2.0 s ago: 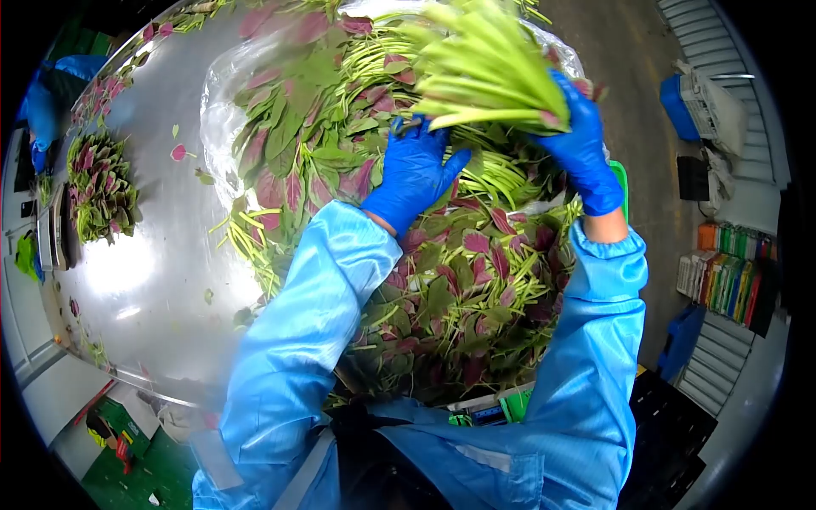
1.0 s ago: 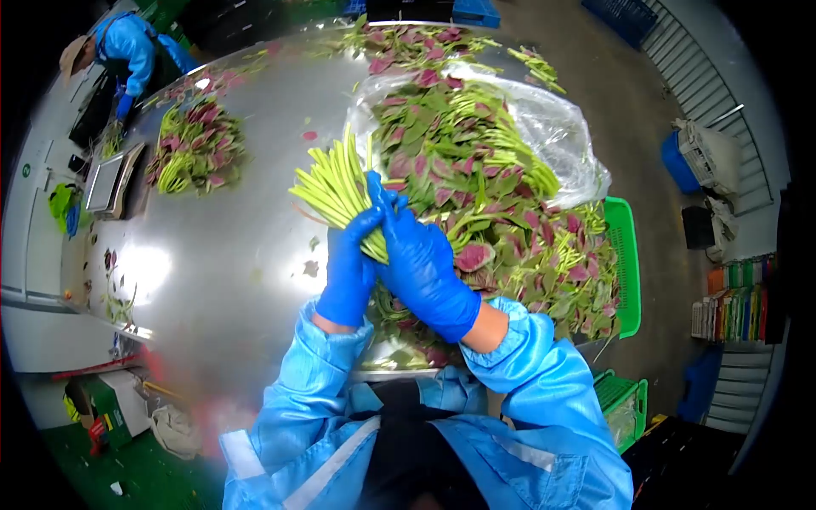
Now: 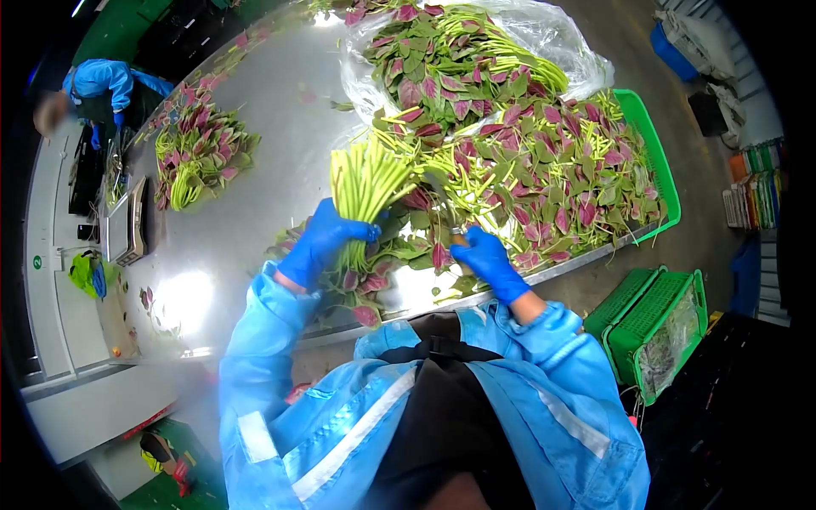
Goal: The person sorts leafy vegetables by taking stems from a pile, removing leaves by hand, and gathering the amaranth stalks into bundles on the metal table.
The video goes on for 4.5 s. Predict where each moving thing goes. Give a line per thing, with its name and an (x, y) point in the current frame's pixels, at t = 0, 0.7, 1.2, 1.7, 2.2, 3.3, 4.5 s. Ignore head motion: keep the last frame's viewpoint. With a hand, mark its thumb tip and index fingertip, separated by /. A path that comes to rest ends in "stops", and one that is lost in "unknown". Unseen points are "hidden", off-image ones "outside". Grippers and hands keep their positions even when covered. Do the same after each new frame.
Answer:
bunch of amaranth stalks: (361, 223) (379, 224) (344, 219) (326, 253) (359, 275) (374, 267) (376, 326)
knife with wooden handle: (451, 227) (419, 215) (480, 220) (474, 229) (468, 238) stops
left hand: (375, 231)/(380, 205) (391, 239)/(403, 215) (366, 209)/(363, 187) (237, 193)/(282, 160) (339, 293)/(367, 272) (343, 275)/(362, 255) (365, 367)/(376, 312)
right hand: (455, 247)/(465, 244) (431, 230)/(433, 218) (479, 226)/(482, 203) (352, 280)/(336, 239) (370, 280)/(367, 259) (376, 246)/(374, 247) (416, 212)/(409, 185)

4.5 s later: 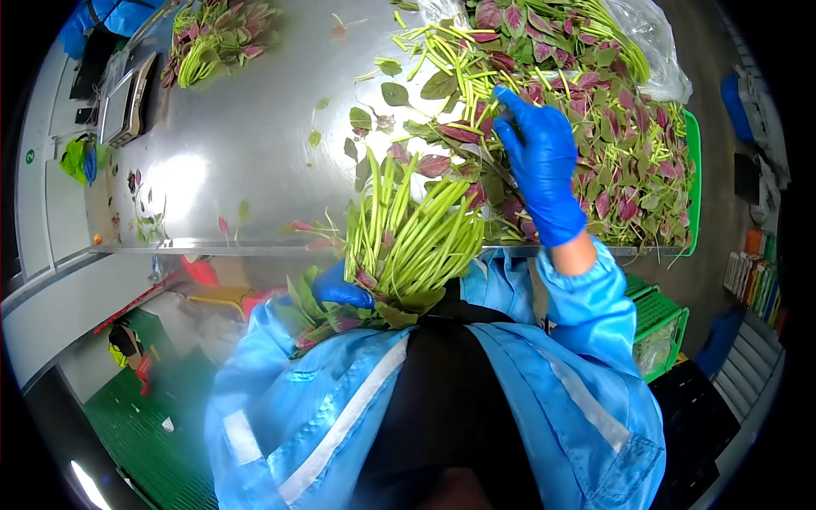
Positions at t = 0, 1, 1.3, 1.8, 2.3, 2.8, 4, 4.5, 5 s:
bunch of amaranth stalks: (389, 255) (397, 263) (393, 260) (385, 266) (369, 275) (391, 283) (412, 288) (416, 285) (398, 303)
left hand: (366, 300)/(391, 238) (374, 310)/(394, 267) (375, 313)/(396, 266) (370, 323)/(393, 272) (356, 341)/(378, 286) (362, 330)/(384, 272) (405, 339)/(412, 301) (408, 330)/(428, 292) (401, 339)/(417, 297)
right hand: (480, 141)/(481, 108) (416, 174)/(406, 157) (449, 201)/(443, 153) (495, 200)/(488, 162) (612, 140)/(644, 122) (461, 229)/(447, 208) (458, 210)/(461, 218) (457, 184)/(432, 133) (471, 330)/(417, 284)

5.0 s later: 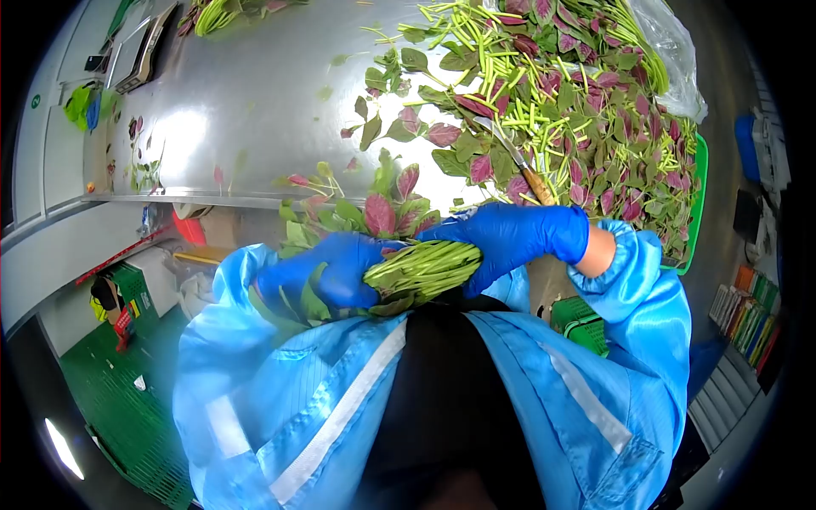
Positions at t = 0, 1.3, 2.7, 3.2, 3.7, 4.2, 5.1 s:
bunch of amaranth stalks: (395, 261) (423, 133) (405, 66) (393, 41) (420, 33) (498, 28) (395, 96)
left hand: (394, 300)/(415, 258) (430, 176)/(444, 168) (297, 139)/(294, 130) (274, 95)/(273, 90) (258, 107)/(262, 103) (195, 125)/(207, 113) (391, 166)/(405, 155)
right hand: (469, 299)/(417, 244) (430, 203)/(428, 193) (504, 105)/(500, 100) (504, 71)/(505, 67) (500, 70)/(502, 64) (537, 60)/(533, 61) (396, 167)/(415, 129)

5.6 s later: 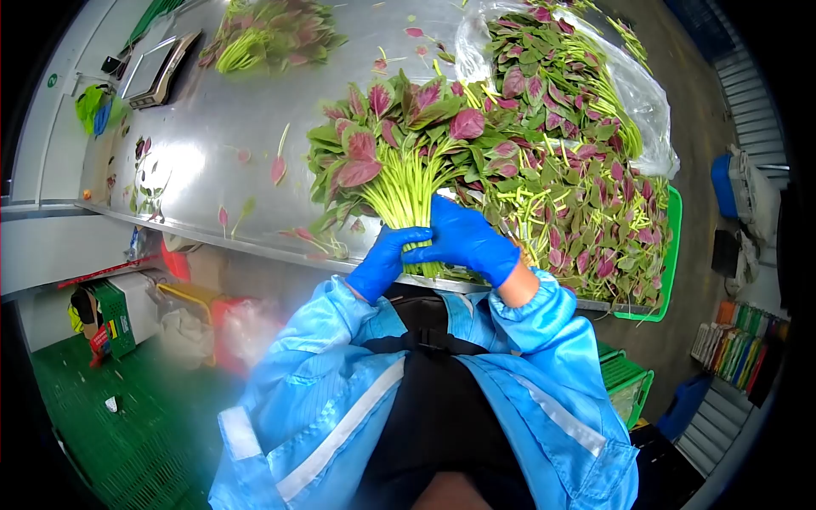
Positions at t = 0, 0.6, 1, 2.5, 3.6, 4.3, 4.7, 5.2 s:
bunch of amaranth stalks: (398, 172) (398, 172) (405, 165) (297, 156) (297, 160) (283, 156) stops
left hand: (421, 239)/(428, 216) (418, 235)/(425, 211) (418, 233)/(426, 212) (269, 206)/(268, 201) (278, 203)/(275, 185) (264, 200)/(267, 181) stops
right hand: (406, 253)/(430, 210) (495, 175)/(484, 155) (453, 188)/(448, 197) (282, 210)/(263, 194) (387, 113)/(386, 84) (305, 107)/(299, 67) (362, 65)/(360, 44) (256, 179)/(249, 175)

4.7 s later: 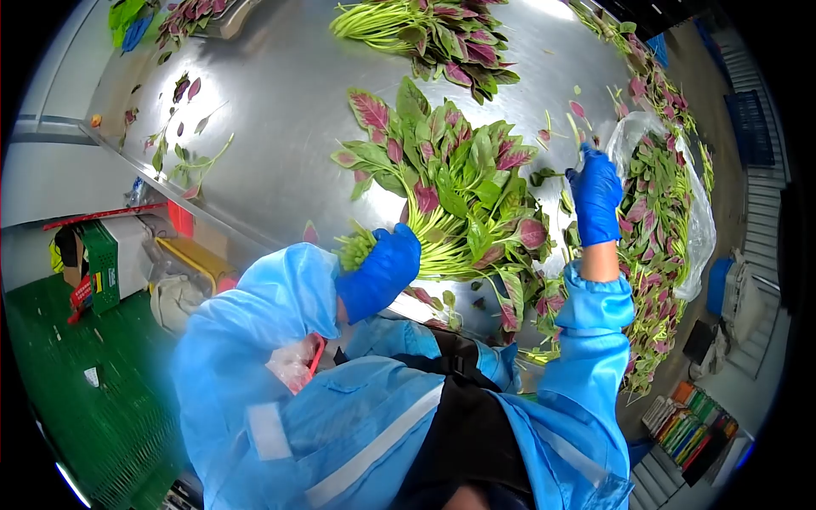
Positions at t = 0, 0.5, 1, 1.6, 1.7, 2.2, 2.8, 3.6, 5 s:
bunch of amaranth stalks: (436, 210) (434, 203) (427, 192) (422, 201) (424, 202) (423, 205) (439, 207) (523, 103) (449, 31)
left hand: (392, 253)/(403, 231) (393, 256)/(403, 233) (398, 256)/(406, 232) (399, 259)/(404, 233) (400, 259)/(404, 232) (389, 255)/(399, 226) (387, 242)/(409, 207) (445, 180)/(463, 146) (357, 151)/(340, 125)
right hand: (564, 158)/(573, 135) (398, 230)/(385, 219) (418, 205)/(408, 199) (405, 148)/(409, 144) (414, 146)/(412, 139) (416, 144)/(410, 134) (488, 140)/(486, 132) (607, 212)/(609, 198) (479, 235)/(480, 221)

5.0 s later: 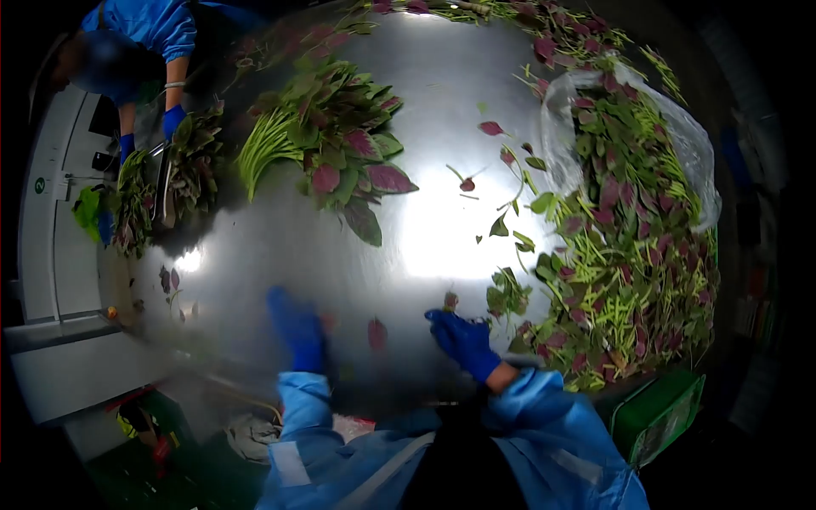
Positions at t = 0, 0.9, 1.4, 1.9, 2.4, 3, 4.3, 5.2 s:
left hand: (308, 299)/(285, 284) (321, 211)/(318, 218) (290, 224)/(294, 222) (312, 200)/(311, 195) (307, 202)/(303, 201) (314, 200)/(313, 194) (581, 230)/(573, 197) (553, 338)/(555, 306)
right hand: (438, 330)/(433, 317) (556, 390)/(551, 382) (523, 369)/(516, 365) (526, 365)/(517, 364) (527, 365)/(517, 364) (527, 365)/(517, 363) (620, 360)/(629, 346) (612, 374)/(609, 358)

